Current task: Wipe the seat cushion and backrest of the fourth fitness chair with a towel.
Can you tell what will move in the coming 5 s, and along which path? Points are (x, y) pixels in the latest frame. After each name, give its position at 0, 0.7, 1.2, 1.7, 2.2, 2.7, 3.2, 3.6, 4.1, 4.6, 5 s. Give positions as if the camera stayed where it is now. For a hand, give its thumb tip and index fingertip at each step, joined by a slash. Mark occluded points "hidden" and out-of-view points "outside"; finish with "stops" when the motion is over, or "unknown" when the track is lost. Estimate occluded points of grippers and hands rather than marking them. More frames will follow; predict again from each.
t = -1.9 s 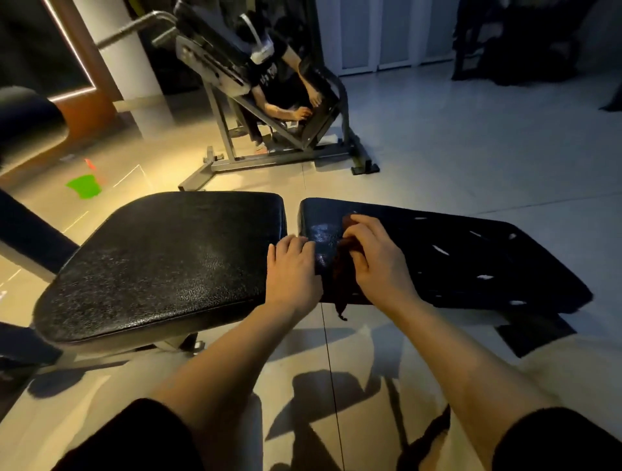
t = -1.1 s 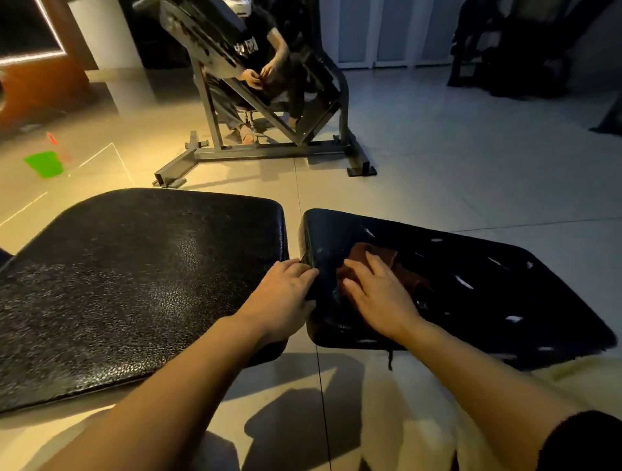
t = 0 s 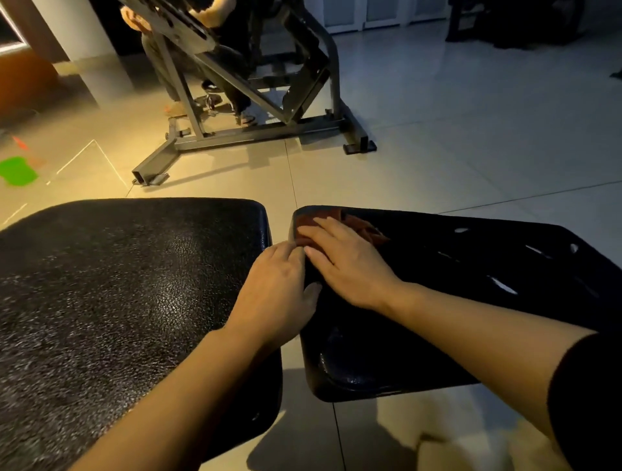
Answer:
reddish-brown towel: (335, 222) (332, 199) (324, 206) (348, 218) (353, 226) (361, 242) (387, 264) (434, 276) (436, 297) (383, 313) (418, 311)
left hand: (323, 276)/(312, 245) (327, 272)/(310, 237) (327, 274)/(314, 247) (338, 284)/(328, 251) (340, 307)/(328, 268) (347, 340)/(326, 288) (345, 369)/(329, 309) (342, 389)/(324, 319) (356, 417)/(342, 334) (369, 412)/(353, 335) (404, 394)/(398, 329)
right hand: (306, 245)/(302, 222) (326, 211)/(322, 199) (315, 218)/(312, 201) (316, 234)/(316, 214) (317, 249)/(319, 233) (328, 267)/(329, 242) (350, 294)/(353, 263) (402, 300)/(403, 274) (413, 322)/(411, 291) (371, 355)/(362, 311) (396, 353)/(383, 310)

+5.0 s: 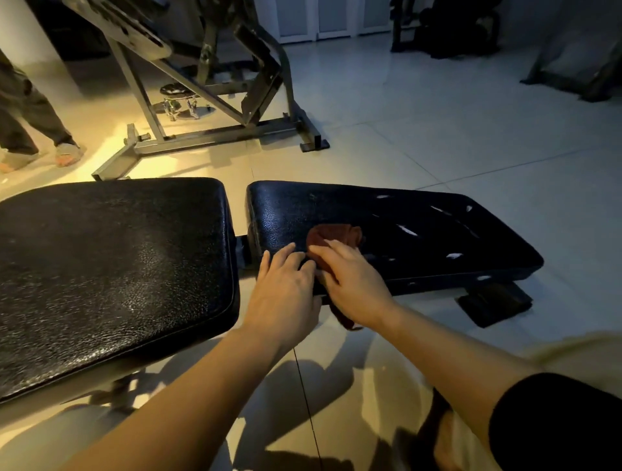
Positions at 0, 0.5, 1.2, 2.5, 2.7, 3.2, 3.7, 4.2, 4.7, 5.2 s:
reddish-brown towel: (332, 237) (367, 238) (338, 243) (393, 246) (343, 248) (384, 265) (305, 242) (340, 239) (363, 242) (349, 225)
left hand: (321, 285)/(318, 248) (344, 285)/(340, 244) (322, 302)/(317, 251) (312, 302)/(309, 254) (296, 308)/(293, 257) (318, 307)/(310, 252) (304, 285)/(285, 239) (326, 295)/(320, 244) (337, 278)/(329, 246) (316, 253)/(306, 228)
right hand: (318, 265)/(310, 241) (347, 261)/(345, 242) (323, 277)/(321, 243) (363, 259)/(374, 240) (314, 276)/(323, 250) (378, 278)/(380, 256) (300, 263)/(295, 225) (350, 260)/(333, 238) (361, 257)/(350, 233) (350, 241)/(338, 220)

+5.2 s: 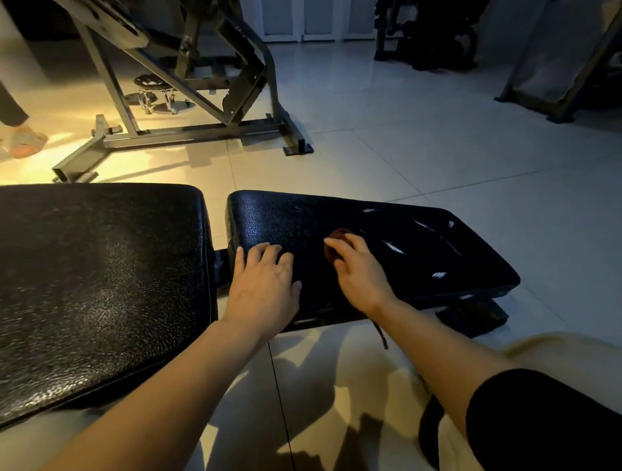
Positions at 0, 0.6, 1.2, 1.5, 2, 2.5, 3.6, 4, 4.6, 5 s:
reddish-brown towel: (336, 243) (283, 202) (288, 193) (334, 197) (297, 194) (271, 191) (215, 232) (284, 226) (345, 240) (415, 257)
left hand: (302, 274)/(292, 246) (282, 229)/(275, 214) (285, 223)/(279, 208) (285, 225)/(278, 208) (285, 223)/(278, 206) (283, 224)/(276, 209) (260, 288)/(245, 272) (293, 286)/(272, 256) (354, 283)/(344, 256) (387, 298)/(380, 272)
right hand: (338, 260)/(325, 237) (285, 217)/(272, 199) (293, 204)/(279, 188) (338, 210)/(327, 193) (303, 211)/(289, 189) (276, 210)/(258, 188) (234, 258)/(204, 238) (292, 251)/(275, 218) (355, 270)/(334, 238) (424, 287)/(404, 254)

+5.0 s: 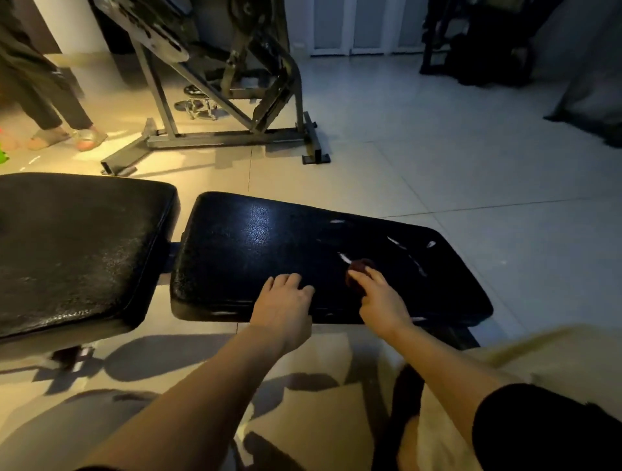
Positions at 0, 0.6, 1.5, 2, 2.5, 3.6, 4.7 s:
reddish-brown towel: (359, 271) (354, 246) (331, 220) (356, 212) (358, 211) (317, 219) (301, 212)
left hand: (310, 305)/(314, 280) (324, 262)/(318, 246) (316, 242)/(305, 219) stops
right hand: (362, 301)/(350, 267) (357, 255)/(349, 239) (328, 232)/(322, 216) (351, 224)/(349, 211) (357, 226)/(350, 208) (323, 232)/(310, 212) (303, 220)/(294, 203)

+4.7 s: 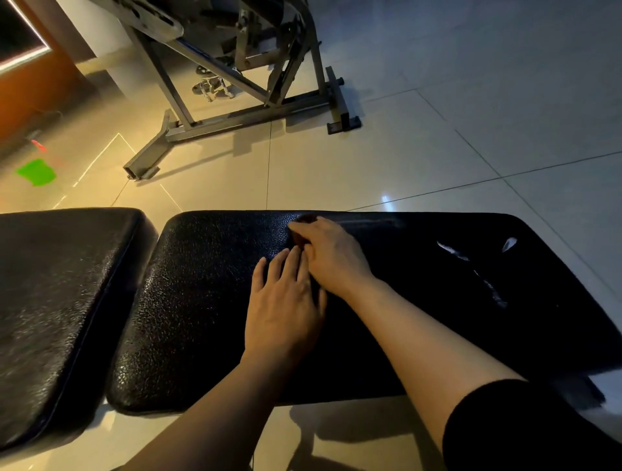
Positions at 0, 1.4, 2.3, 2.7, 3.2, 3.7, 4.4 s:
reddish-brown towel: (303, 226) (335, 253) (353, 299) (420, 304) (359, 285) (359, 266) (445, 281)
left hand: (324, 276)/(308, 239) (294, 301)/(297, 271) (318, 371)/(310, 317) (350, 378)/(338, 321) (287, 355)/(276, 308) (323, 317)/(316, 278) (382, 344)/(377, 305)
right hand: (307, 239)/(293, 214) (350, 266)/(334, 233) (362, 325)/(353, 272) (428, 338)/(424, 281) (375, 300)/(353, 264) (368, 291)/(355, 244) (448, 313)/(446, 262)

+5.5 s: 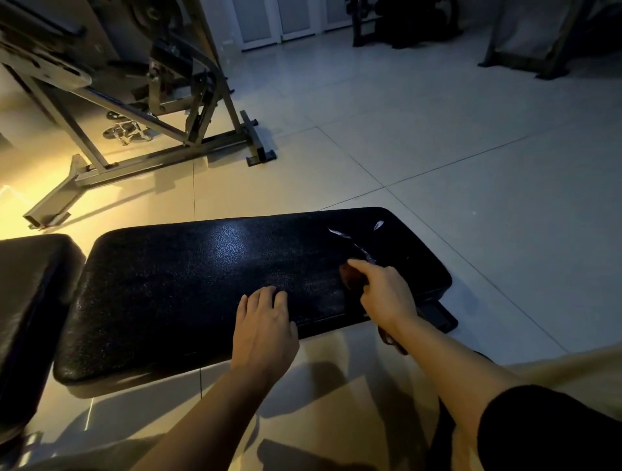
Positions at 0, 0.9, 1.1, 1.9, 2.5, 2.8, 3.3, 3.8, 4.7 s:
reddish-brown towel: (352, 276) (311, 263) (351, 253) (290, 243) (242, 235) (305, 220) (273, 223) (249, 222) (263, 208)
left hand: (294, 310)/(285, 279) (295, 300)/(287, 271) (296, 300)/(288, 271) (240, 281)/(237, 261) (247, 269)/(236, 246) (247, 264)/(237, 246) (246, 267)/(236, 251) stops
right hand: (368, 287)/(352, 252) (316, 282)/(302, 266) (341, 269)/(338, 252) (260, 273)/(251, 239) (246, 249)/(240, 227) (306, 230)/(303, 211) (277, 231)/(272, 210) (261, 238)/(245, 215) (260, 225)/(255, 210)

